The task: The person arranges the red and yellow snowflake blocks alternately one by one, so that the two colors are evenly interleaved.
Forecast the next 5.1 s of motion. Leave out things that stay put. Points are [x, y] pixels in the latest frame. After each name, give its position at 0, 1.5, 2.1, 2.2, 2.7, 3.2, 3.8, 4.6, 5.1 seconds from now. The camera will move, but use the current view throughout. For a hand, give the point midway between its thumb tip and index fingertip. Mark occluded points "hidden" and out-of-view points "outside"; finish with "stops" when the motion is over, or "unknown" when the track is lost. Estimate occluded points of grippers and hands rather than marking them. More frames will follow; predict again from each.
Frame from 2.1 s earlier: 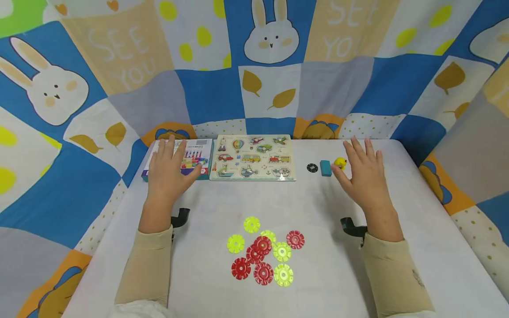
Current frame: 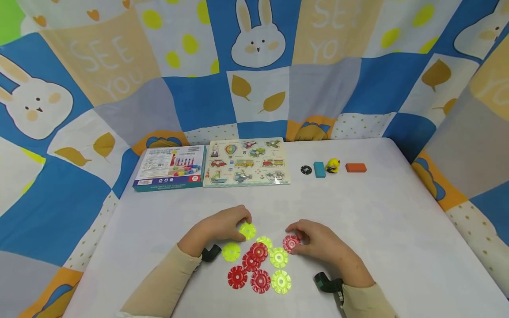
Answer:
yellow snowflake disc: [247, 231] [218, 201] [181, 189] [180, 191] [182, 198] stops
left hand: [249, 234] [222, 204] [185, 191] [183, 193] [184, 200] [197, 197] [230, 219] [187, 199] [186, 199]

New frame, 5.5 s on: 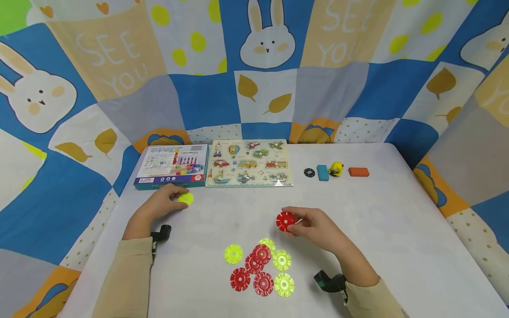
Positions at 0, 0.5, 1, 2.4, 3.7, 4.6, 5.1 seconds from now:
red snowflake disc: [285, 222] [249, 195] [213, 201] [204, 198] stops
yellow snowflake disc: [234, 254] [234, 254] [234, 254] [234, 254] [233, 253] [239, 251] [240, 204]
left hand: [189, 199] [191, 201] [191, 201] [197, 199] [207, 200] stops
right hand: [286, 221] [249, 195] [211, 200] [207, 200] [235, 257] [239, 250] [239, 204]

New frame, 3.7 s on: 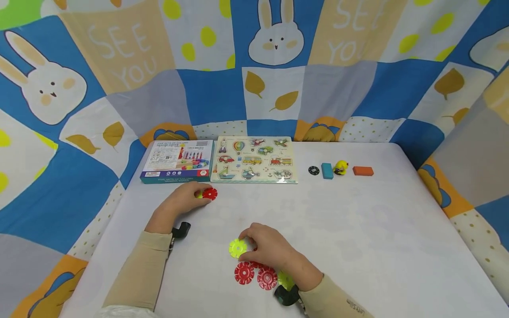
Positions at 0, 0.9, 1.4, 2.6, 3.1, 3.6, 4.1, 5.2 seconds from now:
yellow snowflake disc: [238, 248] [244, 247] [246, 200] [225, 194] stops
red snowflake disc: [267, 254] [267, 254] [267, 254] [267, 254] [267, 254] [267, 254] [267, 254] [277, 242]
left hand: [212, 196] [213, 196] [212, 196] [212, 196] [222, 194] stops
right hand: [240, 252] [244, 245] [246, 200] [232, 195] [232, 196] [238, 198] [261, 232] [280, 240]

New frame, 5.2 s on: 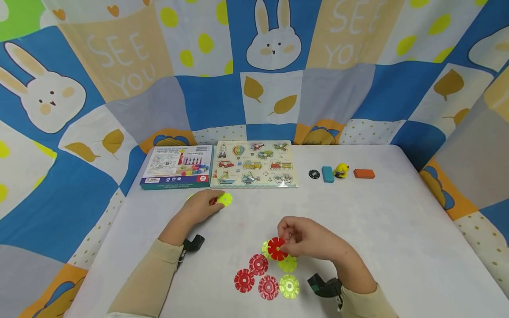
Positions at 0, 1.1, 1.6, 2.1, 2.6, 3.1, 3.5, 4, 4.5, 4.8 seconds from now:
red snowflake disc: [278, 248] [244, 201] stops
left hand: [225, 200] [225, 201] [225, 201] [225, 201] [242, 201] stops
right hand: [281, 245] [244, 198] [249, 201] [248, 202] [251, 200] [259, 204] [270, 244] [269, 253] [271, 253] [272, 239]

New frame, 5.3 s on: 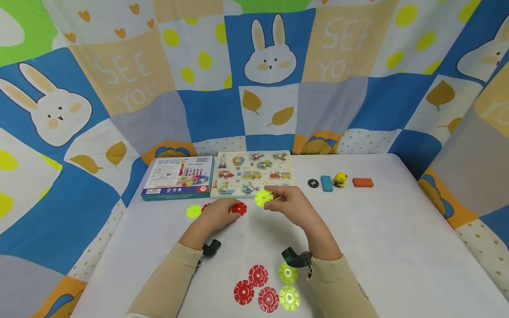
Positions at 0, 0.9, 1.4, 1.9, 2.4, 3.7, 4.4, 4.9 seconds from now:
yellow snowflake disc: [264, 199] [255, 207] stops
red snowflake disc: [258, 276] [258, 276] [258, 276] [258, 276] [258, 276] [258, 274] [277, 203] [271, 206]
left hand: [241, 211] [241, 210] [253, 206] stops
right hand: [265, 198] [261, 209] [263, 208] [263, 212] [255, 268] [255, 281] [276, 203] [276, 207]

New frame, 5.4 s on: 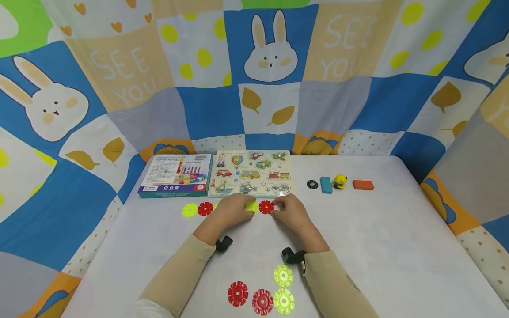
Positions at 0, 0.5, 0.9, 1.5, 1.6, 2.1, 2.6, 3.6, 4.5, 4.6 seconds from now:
yellow snowflake disc: [283, 276] [283, 276] [283, 276] [283, 273] [283, 274] [287, 251] [288, 200] [281, 205] stops
left hand: [256, 208] [269, 207] [268, 209] [268, 207] [268, 207] [268, 208] [267, 208] [268, 207] [281, 208] [281, 207]
right hand: [273, 210] [277, 210] [287, 219] [279, 274] [280, 276] [284, 249] [289, 199] [286, 208] [278, 215] [273, 227]

